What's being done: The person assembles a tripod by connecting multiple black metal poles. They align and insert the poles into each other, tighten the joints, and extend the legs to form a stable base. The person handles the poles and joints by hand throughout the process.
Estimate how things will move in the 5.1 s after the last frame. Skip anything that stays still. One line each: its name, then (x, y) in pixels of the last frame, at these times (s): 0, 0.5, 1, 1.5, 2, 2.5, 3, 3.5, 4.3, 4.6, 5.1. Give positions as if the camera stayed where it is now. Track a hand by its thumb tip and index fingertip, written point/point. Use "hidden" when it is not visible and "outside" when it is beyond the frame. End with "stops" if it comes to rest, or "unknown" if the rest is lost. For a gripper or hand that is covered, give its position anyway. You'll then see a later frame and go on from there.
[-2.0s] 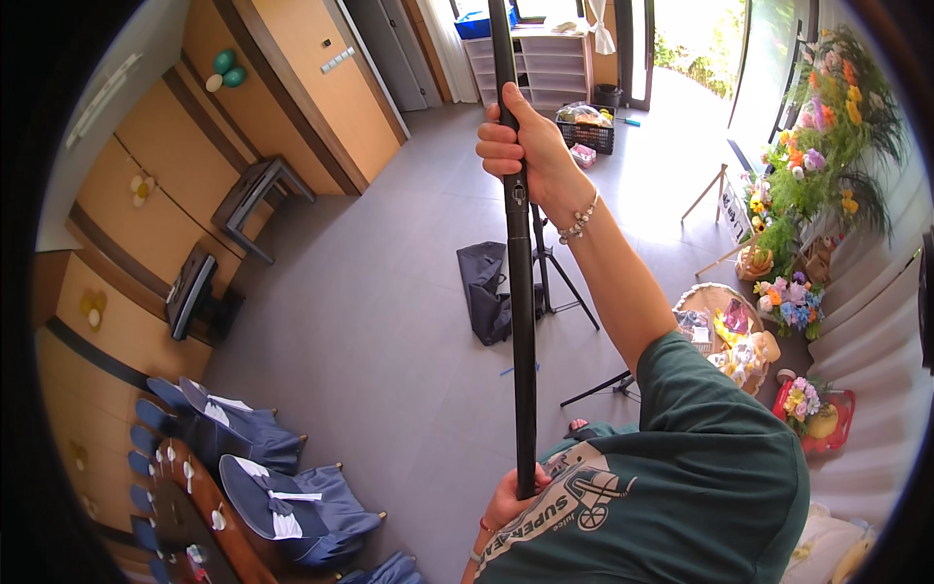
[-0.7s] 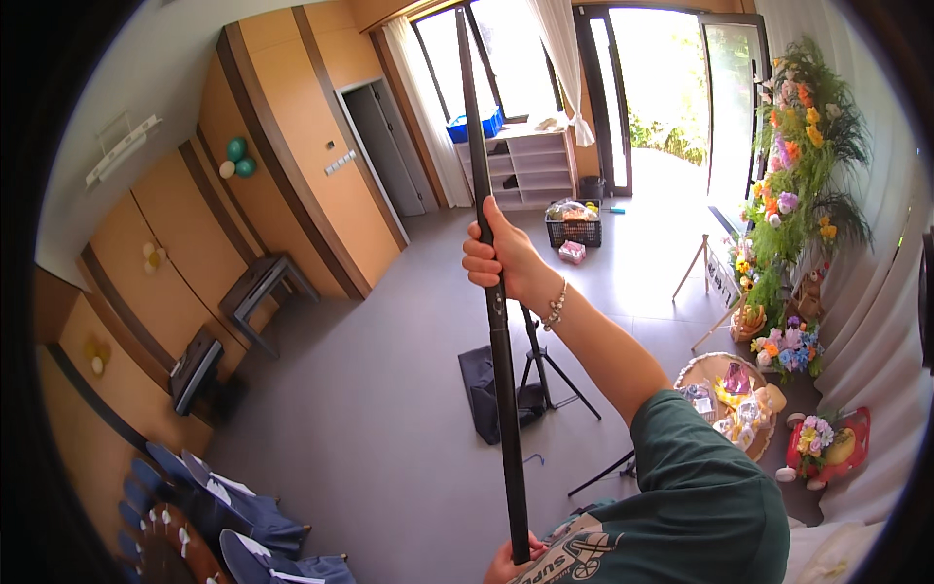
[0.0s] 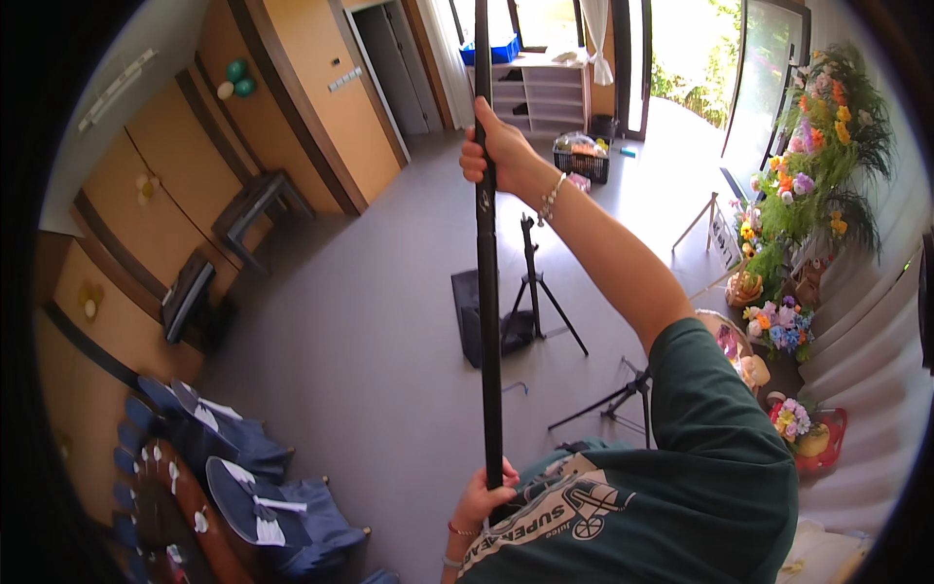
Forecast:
short black metal pole: (483, 85) (478, 134) (488, 179) (479, 221) (481, 221) (490, 225) (461, 219) (467, 224) (493, 241) (492, 238) (499, 218)
long black metal pole: (493, 431) (485, 462) (483, 473) (482, 490) (481, 502) (486, 500) (483, 497) (490, 497) (497, 492) stops
left hand: (514, 490)/(510, 475) (505, 497)/(499, 487) (493, 511)/(493, 505) (497, 528)/(494, 523) (499, 539)/(495, 532) (499, 526)/(497, 524) (504, 516)/(494, 515) (511, 522)/(504, 518) (522, 398)/(521, 394) (521, 401)/(519, 391) (530, 403)/(529, 388)
right hand: (481, 98)/(473, 136) (475, 168)/(462, 186) (464, 287)/(492, 285) (473, 292)/(458, 312) (487, 286)/(464, 314) (484, 288)/(473, 309) (472, 291)/(448, 302) (476, 323)/(447, 302) (504, 348)/(471, 315) (498, 312)/(479, 266) (532, 351)/(506, 333)

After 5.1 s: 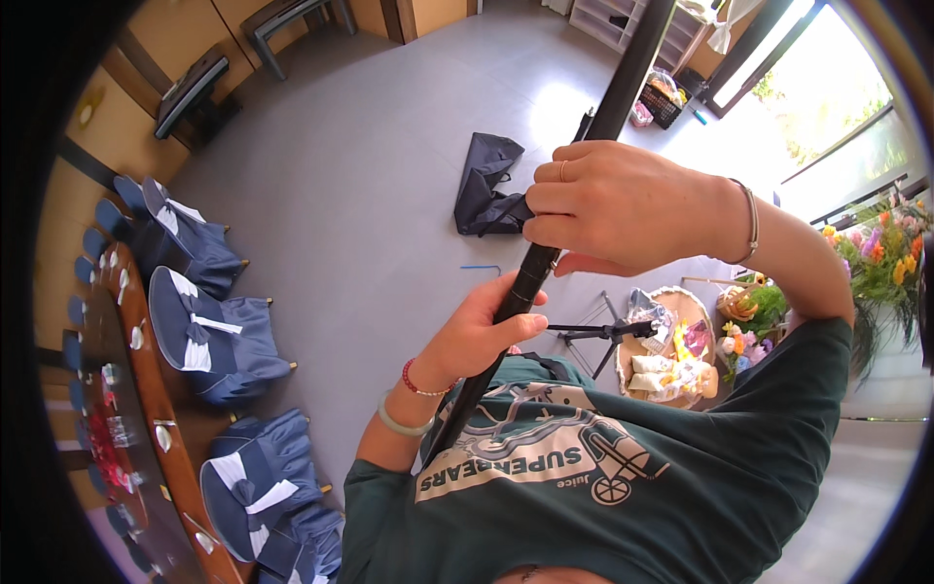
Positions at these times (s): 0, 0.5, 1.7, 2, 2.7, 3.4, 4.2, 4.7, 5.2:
short black metal pole: (619, 99) (667, 113) (651, 155) (584, 188) (537, 211) (503, 252) (472, 267) (460, 254) (489, 246)
long black metal pole: (460, 409) (501, 404) (540, 373) (489, 382) (427, 371) (415, 380) (397, 370) (397, 382) (412, 381)
left hand: (540, 320)/(543, 301) (577, 354)/(576, 332) (570, 376)/(572, 358) (544, 359)/(547, 327) (471, 317)/(461, 288) (456, 311)/(435, 313) (426, 308)/(408, 312) (425, 331)/(408, 331) (445, 320)/(424, 326)
right hand: (575, 265)/(559, 231) (609, 282)/(605, 258) (662, 195)/(639, 160) (577, 220)/(562, 182) (516, 192)/(490, 131) (499, 234)/(460, 177) (455, 246)/(421, 198) (463, 267)/(424, 217) (453, 288)/(423, 241)

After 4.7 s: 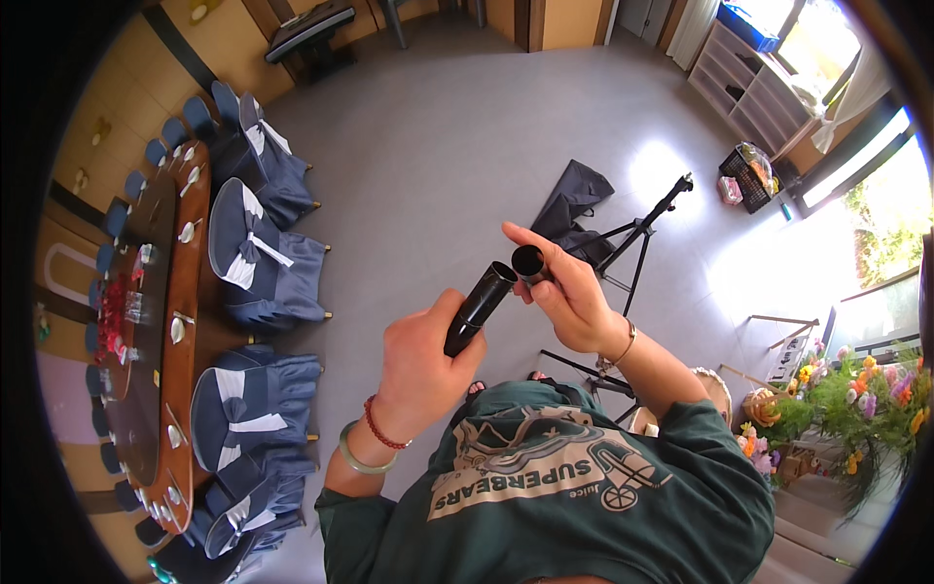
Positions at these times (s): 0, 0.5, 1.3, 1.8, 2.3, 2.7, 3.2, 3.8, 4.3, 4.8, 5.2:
short black metal pole: (536, 272) (563, 273) (522, 272) (600, 298) (577, 298) (544, 293) (596, 295) (641, 346) (615, 310) (609, 307) (594, 303)
long black metal pole: (435, 365) (448, 369) (432, 345) (445, 369) (428, 373) (407, 392) (419, 391) (409, 441) (403, 431) (399, 435) (393, 425)
left hand: (478, 329)/(463, 324) (499, 326)/(478, 324) (480, 417)/(446, 392) (474, 365)/(468, 350) (466, 358)/(456, 345) (444, 354)/(435, 348) (448, 355)/(438, 351) (509, 344)/(513, 325) (518, 308)/(511, 300) (519, 305)/(513, 295) (522, 277)/(514, 271)
right hand: (534, 283)/(514, 226) (518, 300)/(506, 248) (478, 283)/(475, 266) (569, 257)/(574, 235) (547, 298)/(563, 279) (510, 293)/(528, 274) (533, 290)/(536, 252) (613, 259)/(610, 246) (596, 226)/(597, 234) (597, 222)/(598, 230) (588, 214)/(575, 214)

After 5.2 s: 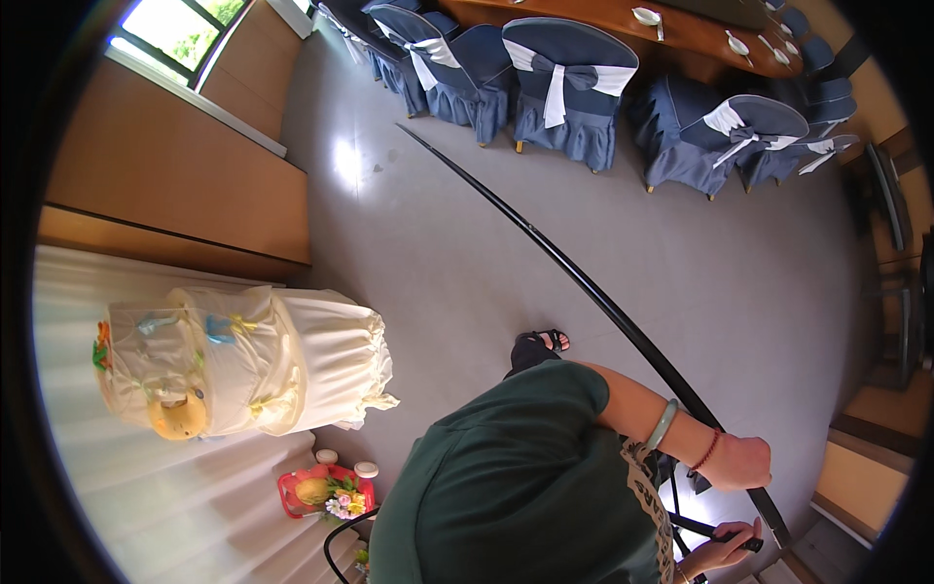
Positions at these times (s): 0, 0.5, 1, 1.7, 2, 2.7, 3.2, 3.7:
short black metal pole: (686, 523) (699, 451) (699, 434) (684, 472) (680, 432) (784, 419) (739, 544) outside
long black metal pole: (606, 304) (603, 308) (606, 335) (654, 312) (659, 355) (774, 390) (756, 405) (763, 437)
left hand: (736, 480)/(742, 475) (724, 461)/(729, 435) (540, 251)/(548, 271) (698, 337)/(700, 346) (724, 404)/(728, 412) (679, 345)/(692, 333) (668, 347)/(667, 340) (673, 369)/(672, 361)
right hand: (756, 532)/(754, 517) (776, 542)/(786, 526) outside (783, 492)/(794, 478) (783, 457)/(780, 442) (862, 442)/(856, 433) outside unknown

